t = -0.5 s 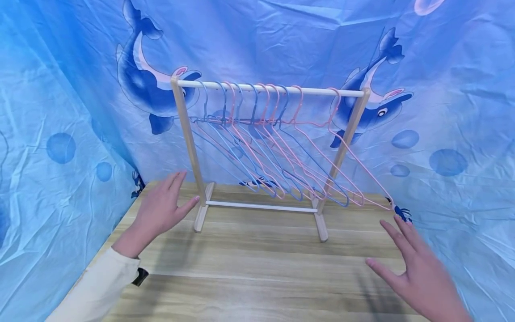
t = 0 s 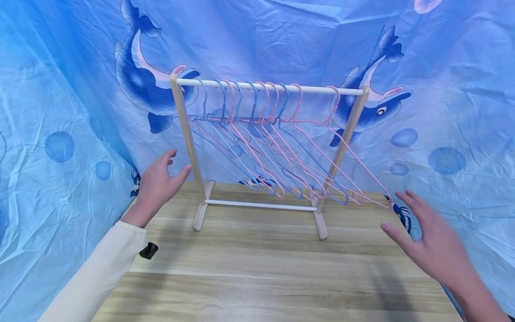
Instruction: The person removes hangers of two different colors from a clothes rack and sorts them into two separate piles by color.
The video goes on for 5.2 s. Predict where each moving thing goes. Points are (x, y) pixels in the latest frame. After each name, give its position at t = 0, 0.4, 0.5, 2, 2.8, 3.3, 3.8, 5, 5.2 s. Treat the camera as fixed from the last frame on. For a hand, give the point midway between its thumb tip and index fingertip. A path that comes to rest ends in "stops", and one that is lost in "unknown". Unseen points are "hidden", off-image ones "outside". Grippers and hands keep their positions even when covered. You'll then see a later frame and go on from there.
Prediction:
pink clothes hanger: (337, 151) (337, 151) (337, 151) (338, 152) (338, 148) (353, 145) (364, 154) (374, 197) (373, 205)
left hand: (176, 158) (181, 147) (182, 145) stops
right hand: (388, 208) (390, 181) (388, 177) (355, 159) (358, 155) (373, 150) (386, 161) (410, 198) (411, 206)

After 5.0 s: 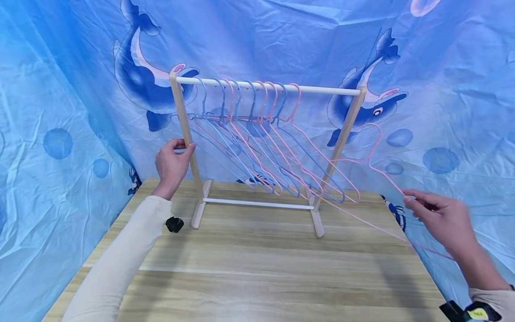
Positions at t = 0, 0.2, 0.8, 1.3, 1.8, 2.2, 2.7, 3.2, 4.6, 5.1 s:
pink clothes hanger: (370, 196) (369, 203) (366, 230) (361, 248) (359, 253) (357, 256) (353, 259) (351, 263) stops
right hand: (405, 197) (406, 205) (405, 228) (400, 245) (395, 250) (390, 251) (385, 255) (381, 259) (383, 242) (379, 204)

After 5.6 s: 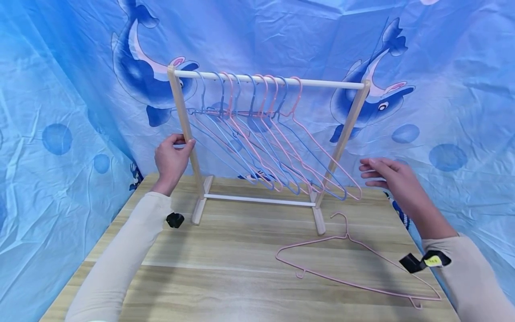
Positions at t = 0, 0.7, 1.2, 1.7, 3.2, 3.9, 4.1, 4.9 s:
pink clothes hanger: (305, 146) (305, 146) (306, 146) (307, 145) (345, 164) (356, 189) (358, 195) (361, 226)
right hand: (362, 161) (326, 147) (317, 148) (321, 147) (371, 165) (386, 189) (390, 197) (399, 231)

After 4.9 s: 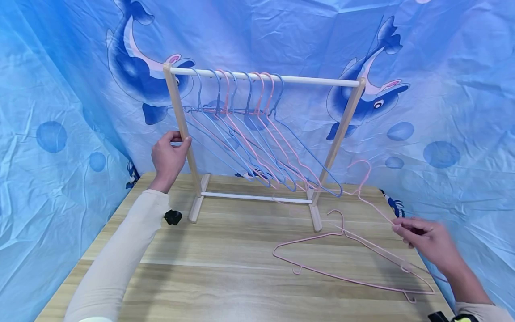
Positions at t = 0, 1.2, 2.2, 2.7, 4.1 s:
pink clothes hanger: (356, 223) (350, 248) (345, 252) stops
right hand: (393, 227) (388, 251) (377, 253) (375, 255) (352, 170)

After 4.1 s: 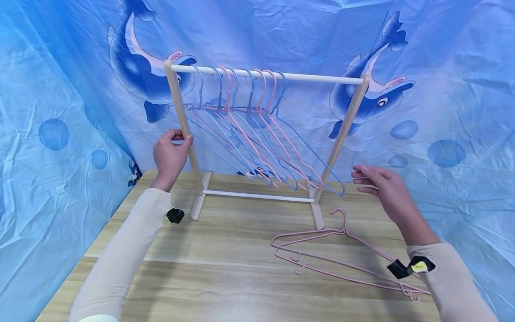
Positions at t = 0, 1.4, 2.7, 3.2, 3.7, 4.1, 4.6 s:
blue clothes hanger: (287, 141) (287, 143) (313, 142) (328, 159) (328, 173) (325, 184) (311, 198)
right hand: (355, 169) (295, 141) (333, 140) (349, 156) (355, 171) (353, 181) (341, 196)

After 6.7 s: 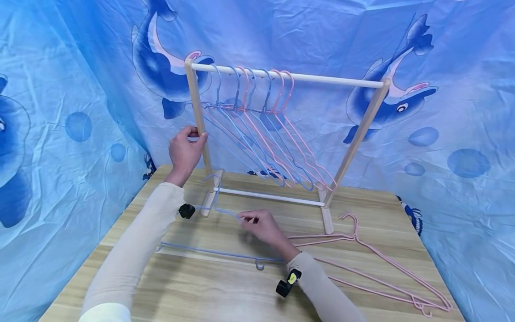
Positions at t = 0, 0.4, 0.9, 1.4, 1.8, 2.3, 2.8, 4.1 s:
blue clothes hanger: (216, 232) (212, 235) (209, 237) (208, 241) stops
right hand: (233, 223) (230, 225) (227, 227) (225, 231) (226, 234) (229, 231) (262, 228) (338, 175)

